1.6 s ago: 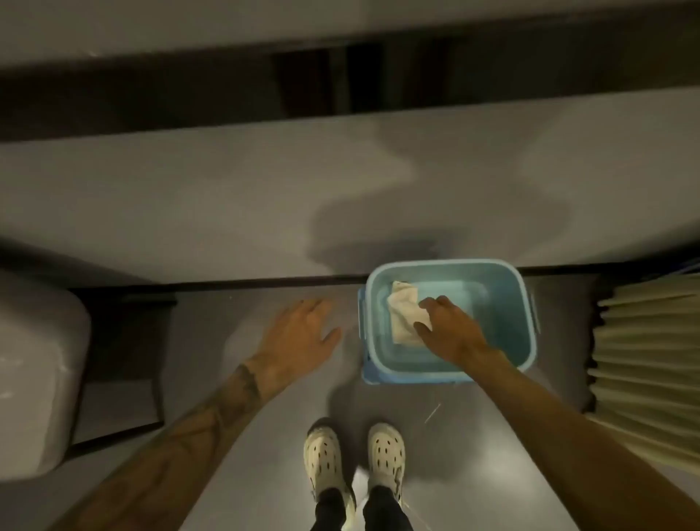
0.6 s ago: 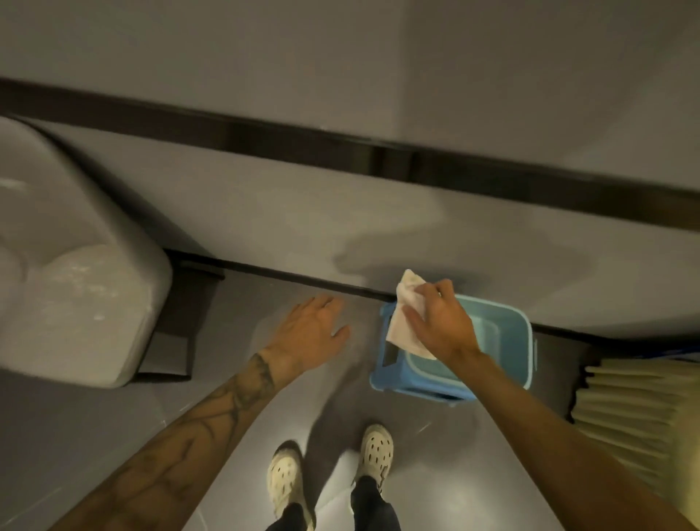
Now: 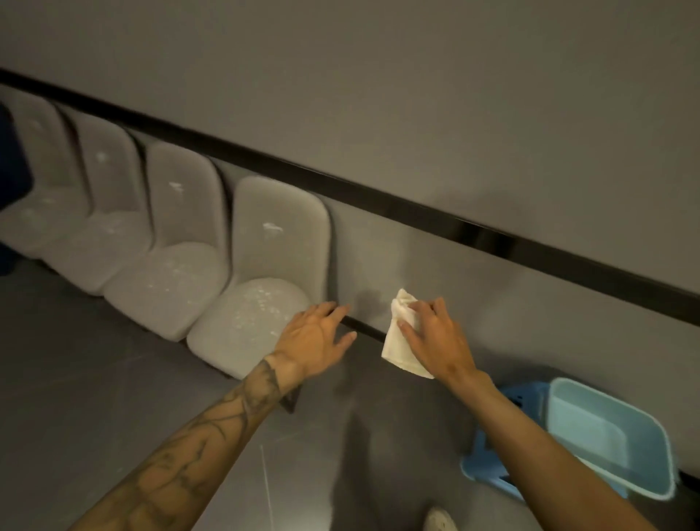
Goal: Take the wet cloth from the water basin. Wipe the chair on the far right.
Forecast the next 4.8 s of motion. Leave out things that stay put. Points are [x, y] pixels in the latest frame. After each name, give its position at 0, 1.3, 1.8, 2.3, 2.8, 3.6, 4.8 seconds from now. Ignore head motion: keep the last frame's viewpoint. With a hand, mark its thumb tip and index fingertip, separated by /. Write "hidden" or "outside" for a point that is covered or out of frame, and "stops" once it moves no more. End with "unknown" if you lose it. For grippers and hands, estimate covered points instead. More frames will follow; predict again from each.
white cloth: [405, 335] [244, 286] [267, 325] [278, 325] [285, 316] [249, 341] [271, 307]
left hand: [352, 332]/[345, 303] [202, 274]/[214, 260] [222, 312]/[232, 300] stops
right hand: [402, 320]/[409, 310] [244, 281]/[259, 280] [268, 322]/[281, 318] [279, 323]/[286, 317] [286, 315]/[295, 306] [248, 345]/[258, 331] [270, 308]/[281, 300]

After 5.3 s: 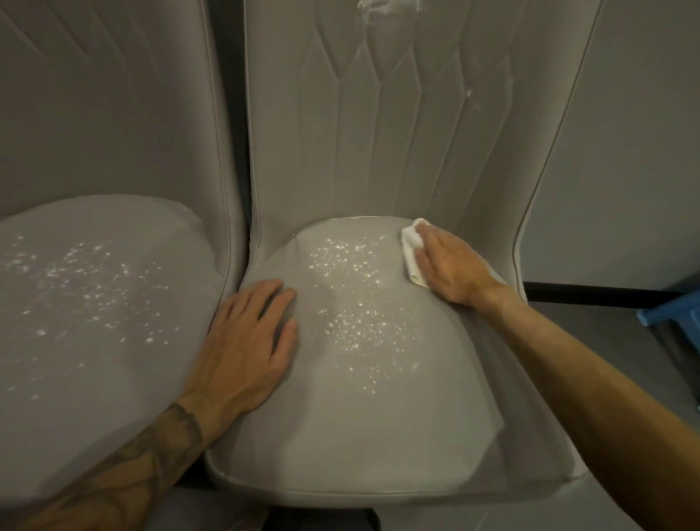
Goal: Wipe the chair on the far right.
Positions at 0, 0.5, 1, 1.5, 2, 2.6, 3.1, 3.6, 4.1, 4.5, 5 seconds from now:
white cloth: [415, 252] [383, 243] [336, 245] [300, 263] [307, 271] [380, 266] [403, 284] [372, 319] [430, 314] [403, 351] [422, 350]
left hand: [290, 322]/[288, 296] [287, 322]/[286, 295] [287, 322]/[285, 295] [285, 322]/[283, 295] [266, 327]/[261, 323] [243, 348]/[241, 332] stops
right hand: [420, 250]/[423, 229] [386, 240]/[390, 227] [340, 247]/[342, 228] [306, 266]/[301, 243] [315, 273]/[308, 246] [388, 264]/[385, 238] [407, 287]/[405, 260] [383, 329]/[372, 296] [439, 321]/[435, 294] [406, 357]/[397, 326] [423, 355]/[420, 325]

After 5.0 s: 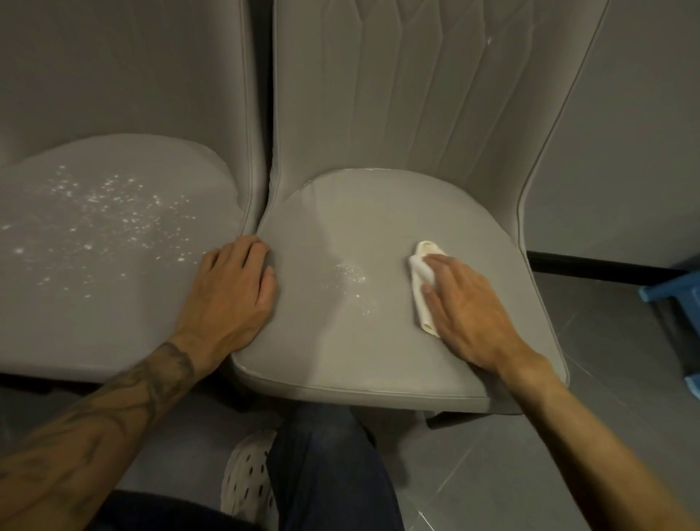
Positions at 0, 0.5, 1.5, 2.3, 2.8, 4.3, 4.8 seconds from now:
white cloth: [423, 285] [370, 278] [253, 337] [243, 273] [311, 212] [377, 181] [381, 181]
left hand: [264, 272]/[262, 260] [264, 272]/[264, 263] [241, 253]/[253, 250] [203, 277]/[197, 265] [224, 264]/[213, 252] [298, 206]/[292, 195] [297, 205]/[291, 194]
right hand: [424, 288]/[424, 264] [374, 281]/[377, 256] [249, 355]/[241, 315] [254, 286]/[238, 255] [315, 215]/[309, 198] [380, 177]/[382, 168] [385, 176]/[388, 169]

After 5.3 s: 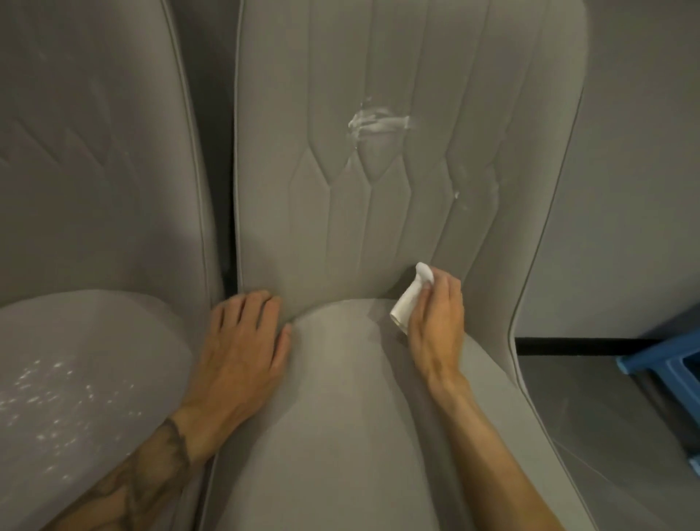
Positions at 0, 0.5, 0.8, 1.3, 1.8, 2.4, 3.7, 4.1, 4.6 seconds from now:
white cloth: [412, 297] [469, 163] [459, 145] [445, 147] [482, 94] [438, 125] [431, 190] [422, 212] [452, 142]
left hand: [282, 325]/[271, 303] [304, 137]/[303, 90] [295, 129]/[292, 64] stops
right hand: [428, 283]/[426, 266] [463, 180]/[484, 143] [452, 166]/[470, 126] [439, 163]/[456, 125] [480, 98]/[497, 64] [435, 129]/[451, 106] [424, 206]/[429, 179] [417, 219]/[430, 199] [447, 142]/[466, 122]

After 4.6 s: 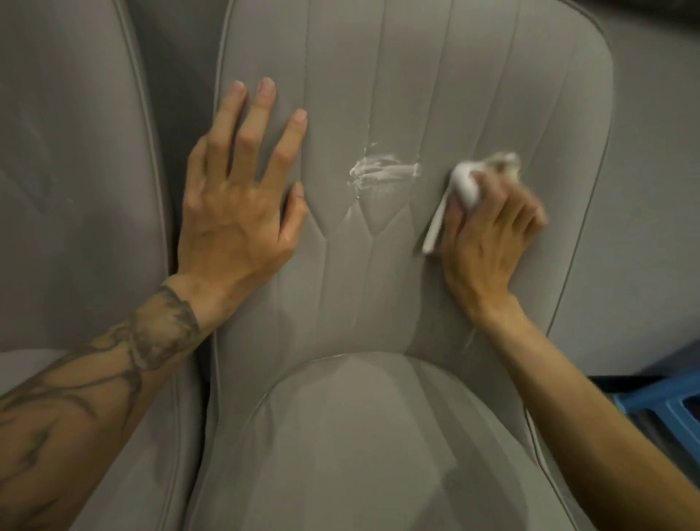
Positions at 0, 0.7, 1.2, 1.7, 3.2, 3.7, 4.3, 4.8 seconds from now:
white cloth: [465, 192] [374, 199] [402, 174] [416, 128] [335, 206] [342, 225] [370, 53] [340, 154]
left hand: [287, 181]/[286, 108] [285, 180]/[287, 108] [284, 181]/[287, 108] [284, 180]/[285, 109] [268, 179]/[277, 102] [268, 182]/[277, 103] [264, 175]/[259, 92] [262, 175]/[258, 94]
right hand: [459, 191]/[481, 171] [372, 214]/[376, 184] [403, 188]/[401, 159] [411, 145]/[419, 112] [333, 217]/[336, 188] [342, 238]/[341, 208] [365, 58]/[380, 22] [332, 168]/[347, 136]

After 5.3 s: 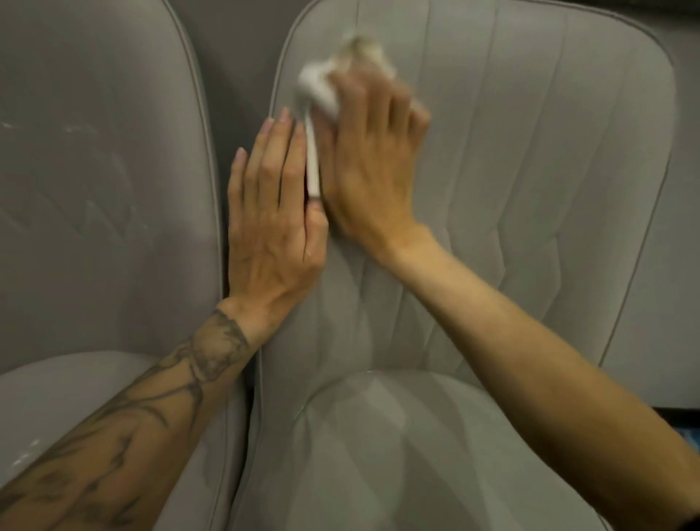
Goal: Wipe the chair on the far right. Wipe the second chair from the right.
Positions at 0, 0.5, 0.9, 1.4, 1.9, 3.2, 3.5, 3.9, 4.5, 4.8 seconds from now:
white cloth: [331, 93] [325, 218] [300, 131] [277, 478] outside outside [29, 496] [25, 495] [132, 442] [41, 462]
left hand: [304, 198]/[288, 126] [306, 240]/[286, 176] [277, 380]/[272, 316] outside/[224, 492] outside outside outside outside outside outside
right hand: [332, 115]/[341, 89] [318, 248]/[321, 218] [298, 144]/[305, 119] [266, 459]/[273, 440] outside outside/[50, 509] [16, 488]/[60, 464] [11, 491]/[56, 461] [121, 437]/[159, 414] [32, 459]/[69, 430]

